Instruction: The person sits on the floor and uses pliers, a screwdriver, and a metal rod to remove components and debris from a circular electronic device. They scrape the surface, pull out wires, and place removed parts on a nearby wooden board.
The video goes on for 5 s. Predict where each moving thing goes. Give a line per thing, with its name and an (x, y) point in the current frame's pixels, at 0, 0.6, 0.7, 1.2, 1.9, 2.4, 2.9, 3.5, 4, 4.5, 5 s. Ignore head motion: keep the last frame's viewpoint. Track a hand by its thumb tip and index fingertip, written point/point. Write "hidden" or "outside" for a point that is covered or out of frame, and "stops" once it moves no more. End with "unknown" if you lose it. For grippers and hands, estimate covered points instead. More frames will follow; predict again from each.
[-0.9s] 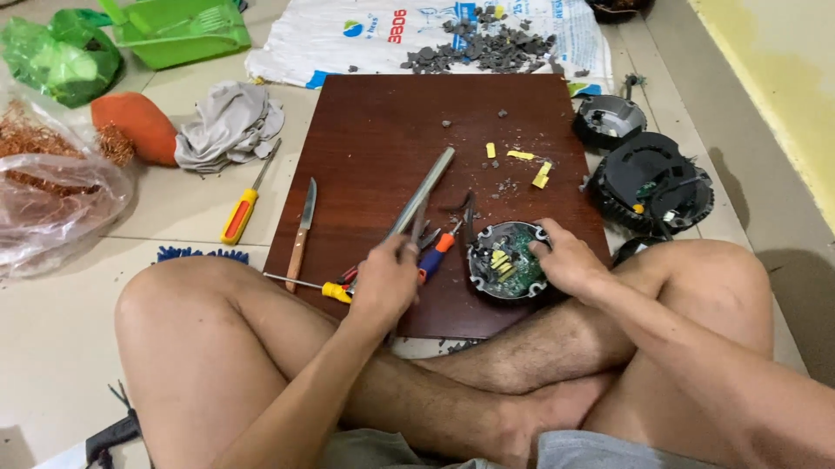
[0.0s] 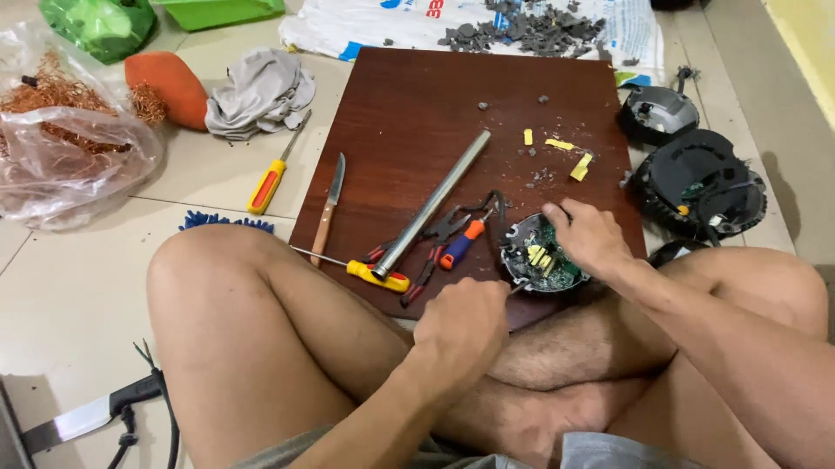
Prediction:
long thin screwdriver with dark handle: (509, 294) (512, 303) (509, 299) (490, 303) (492, 300) (501, 308) (493, 318) (512, 292) hidden hidden hidden
left hand: (481, 316)/(496, 311) (496, 311)/(507, 303) (491, 306)/(501, 301) (469, 312)/(483, 307) (474, 309)/(482, 303) (484, 319)/(491, 311) (472, 349)/(488, 319) (486, 324)/(487, 326) (503, 319)/(499, 318) (499, 329)/(492, 326) (522, 348)/(503, 338)
right hand: (547, 208)/(552, 216) (561, 205)/(569, 214) (561, 206)/(565, 216) (555, 236)/(580, 223) (546, 283)/(555, 272) (564, 283)/(563, 279) (567, 225)/(595, 219) (570, 226)/(580, 234) stops

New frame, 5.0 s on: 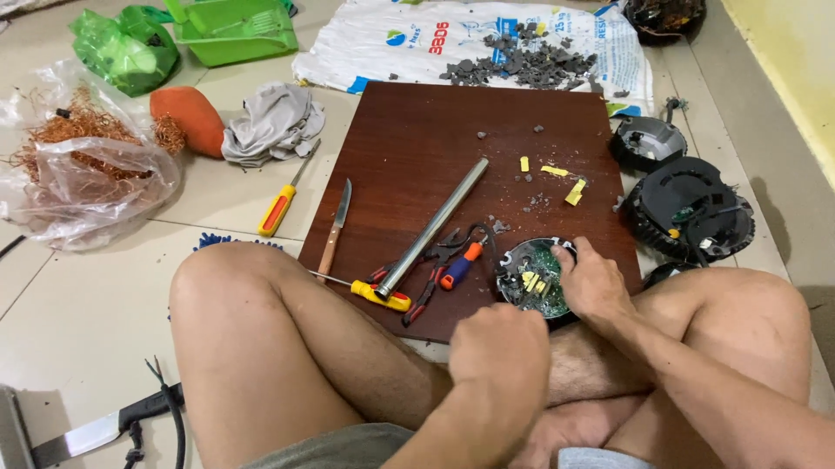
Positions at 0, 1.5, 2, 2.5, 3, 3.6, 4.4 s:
round metal housing with green circuit board: (538, 280) (537, 275) (548, 257) (541, 267) (538, 267) (543, 274) (549, 283)
long thin screwdriver with dark handle: hidden (475, 318) (483, 314) (493, 306) (507, 297) (493, 312) (510, 306)
left hand: (518, 361)/(500, 353) (464, 341)/(471, 321) (471, 340)/(478, 316) (482, 325)/(488, 313) (488, 334)/(493, 333) (481, 332)/(489, 315) (478, 340)/(491, 328)
right hand: (560, 249)/(572, 258) (534, 277)/(564, 263) (544, 269)/(563, 254) (573, 235)/(605, 228) (568, 231)/(581, 236) (572, 241)/(596, 248) (584, 243)/(576, 239)

